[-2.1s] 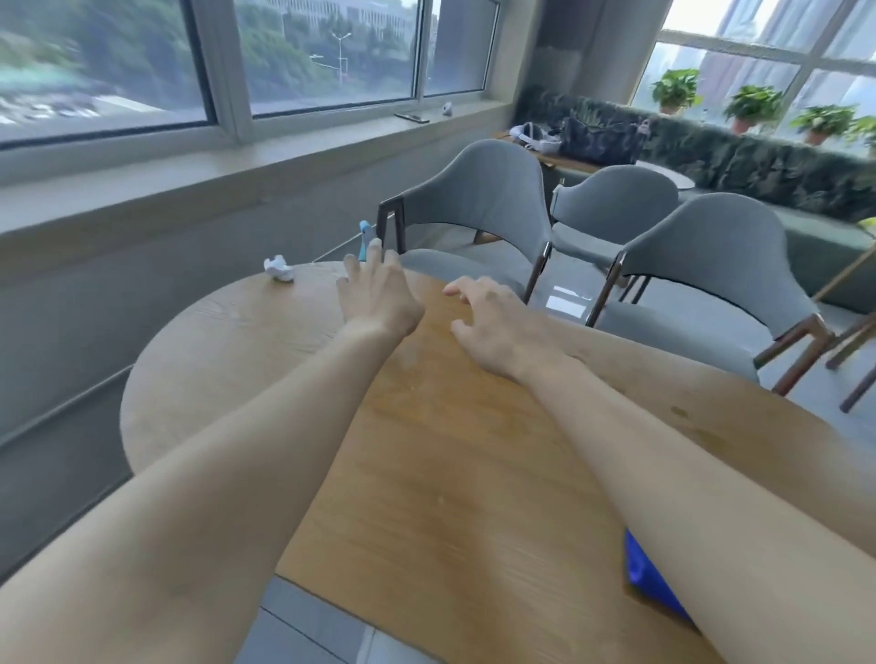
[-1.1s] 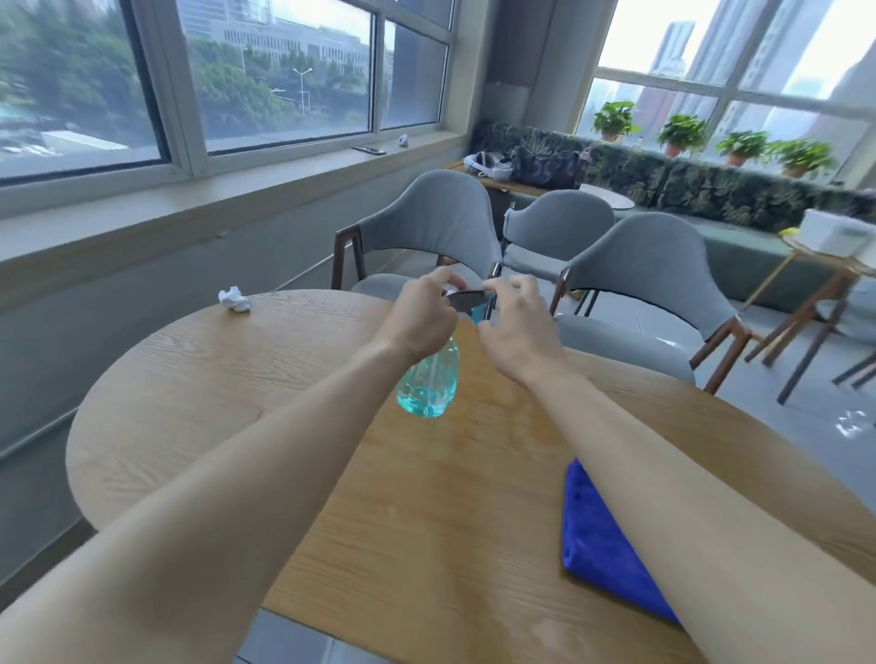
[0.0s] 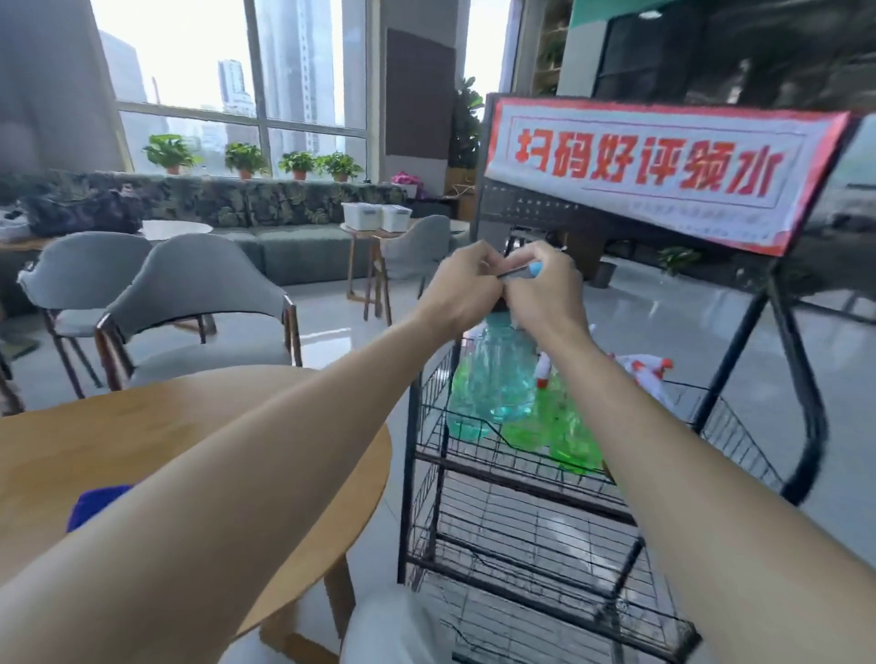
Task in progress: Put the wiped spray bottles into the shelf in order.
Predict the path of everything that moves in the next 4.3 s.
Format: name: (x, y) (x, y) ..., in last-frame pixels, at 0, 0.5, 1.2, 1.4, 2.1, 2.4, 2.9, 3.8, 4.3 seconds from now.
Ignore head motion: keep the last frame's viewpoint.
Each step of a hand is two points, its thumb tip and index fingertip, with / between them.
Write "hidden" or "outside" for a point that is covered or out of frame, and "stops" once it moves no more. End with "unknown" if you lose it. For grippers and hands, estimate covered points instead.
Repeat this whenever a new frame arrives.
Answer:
teal spray bottle with blue nozzle: (504, 363) (668, 407) (732, 434) (730, 460) (703, 454) (701, 451) (678, 426) (681, 401) (681, 401)
red spray bottle: hidden (638, 458) (638, 458) (638, 458) (637, 444) (650, 447) (653, 442) (632, 412) (632, 412)
green spray bottle with red trigger: hidden hidden (502, 368) (502, 368) (502, 368) (502, 368) (502, 368) (491, 371) (471, 373)
teal spray bottle with gray trigger: hidden hidden hidden (549, 367) hidden hidden hidden (526, 369) (518, 374)
left hand: (488, 288)/(499, 285) (639, 327)/(658, 322) (725, 372)/(715, 353) (725, 409)/(718, 382) (669, 387)/(660, 390) (663, 388)/(686, 402) (668, 382)/(668, 395) (483, 316)/(494, 314) (475, 324)/(480, 324)
right hand: (508, 281)/(502, 268) (674, 324)/(663, 312) (746, 358)/(718, 351) (738, 387)/(719, 389) (712, 399)/(695, 377) (713, 403)/(693, 399) (697, 385)/(678, 372) (539, 318)/(527, 312) (524, 334)/(513, 332)

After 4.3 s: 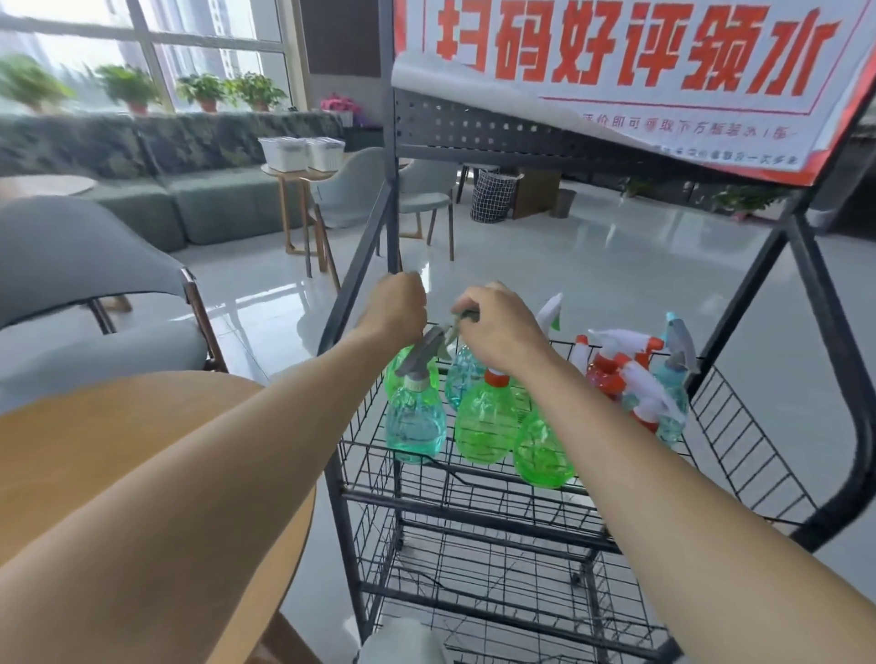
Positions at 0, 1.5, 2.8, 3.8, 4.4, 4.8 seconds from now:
light green spray bottle with red collar: (489, 419) (489, 419) (470, 427) (471, 438) stops
green spray bottle with red trigger: (408, 370) (431, 367) stops
left hand: (405, 306)/(412, 305) (430, 314)/(427, 299) (411, 337)/(403, 317) (447, 284)/(428, 265) (487, 296)/(480, 288) (492, 278)/(488, 268)
right hand: (470, 318)/(456, 313) (484, 322)/(478, 321) (467, 350)/(488, 354) (516, 289)/(536, 295) (548, 327)/(540, 320) (575, 313)/(570, 307)

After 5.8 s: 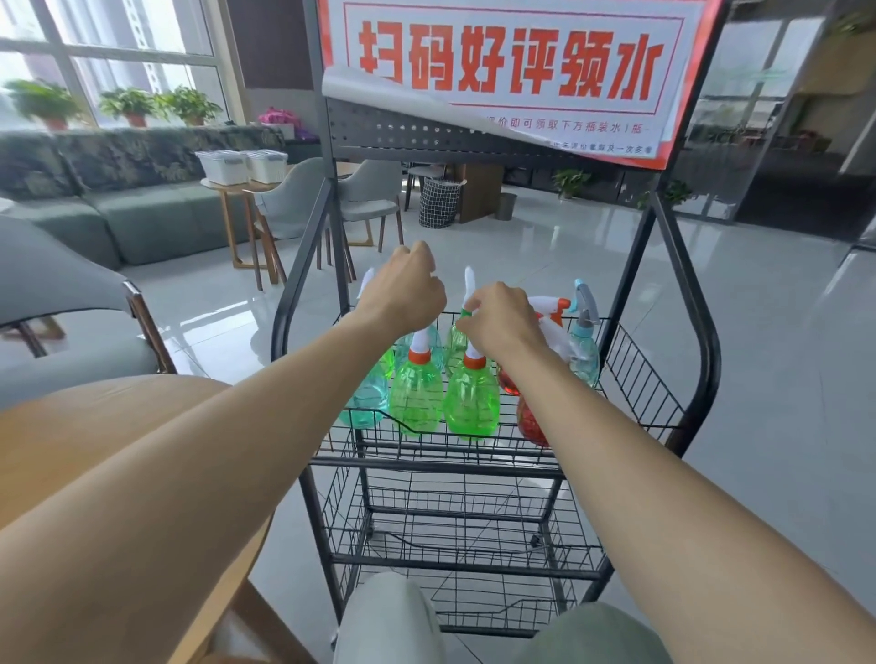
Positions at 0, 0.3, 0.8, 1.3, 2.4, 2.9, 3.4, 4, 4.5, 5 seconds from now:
red spray bottle: (534, 415) (534, 415) (556, 407) (531, 403) stops
red spray bottle: (512, 375) (512, 375) (512, 375) (512, 375) (512, 375) (517, 355) stops
left hand: (427, 278)/(427, 266) (447, 267)/(447, 255) (519, 291)/(526, 281) (498, 275)/(505, 268) (481, 263)/(483, 266) (482, 264)/(484, 267) (489, 266)/(489, 265) (502, 268)/(501, 269) (499, 255)/(495, 257) (499, 253)/(496, 255)
right hand: (474, 321)/(473, 317) (501, 285)/(497, 289) (554, 325)/(558, 339) (534, 290)/(549, 309) (529, 296)/(508, 276) (526, 293)/(530, 307) (520, 297)/(526, 306) (530, 338)/(534, 338) (509, 300)/(508, 297) (538, 283)/(534, 282)

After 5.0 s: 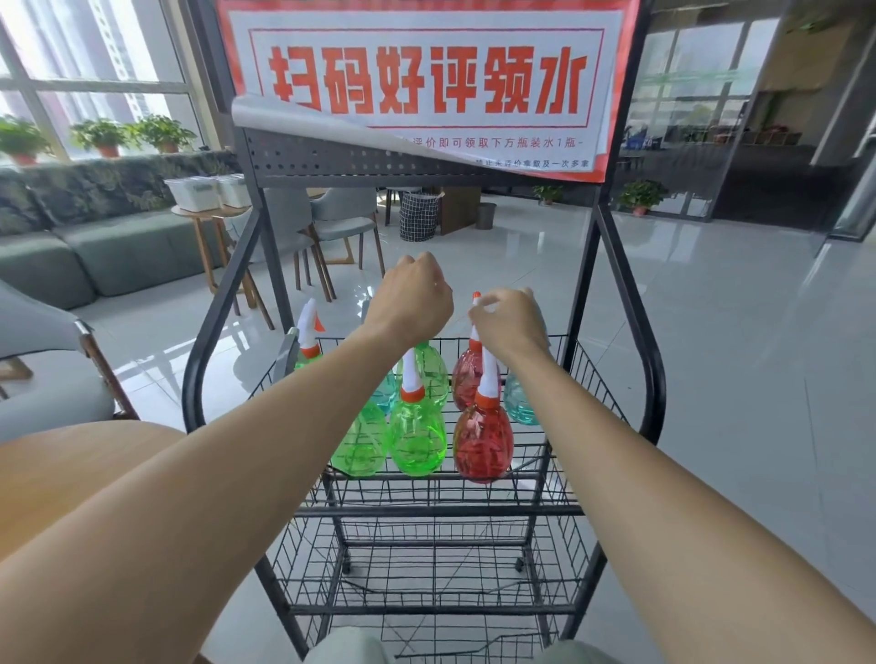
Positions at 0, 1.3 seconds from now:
left hand: (436, 278)/(435, 279) (465, 290)/(462, 291)
right hand: (481, 307)/(480, 305) (511, 339)/(535, 315)

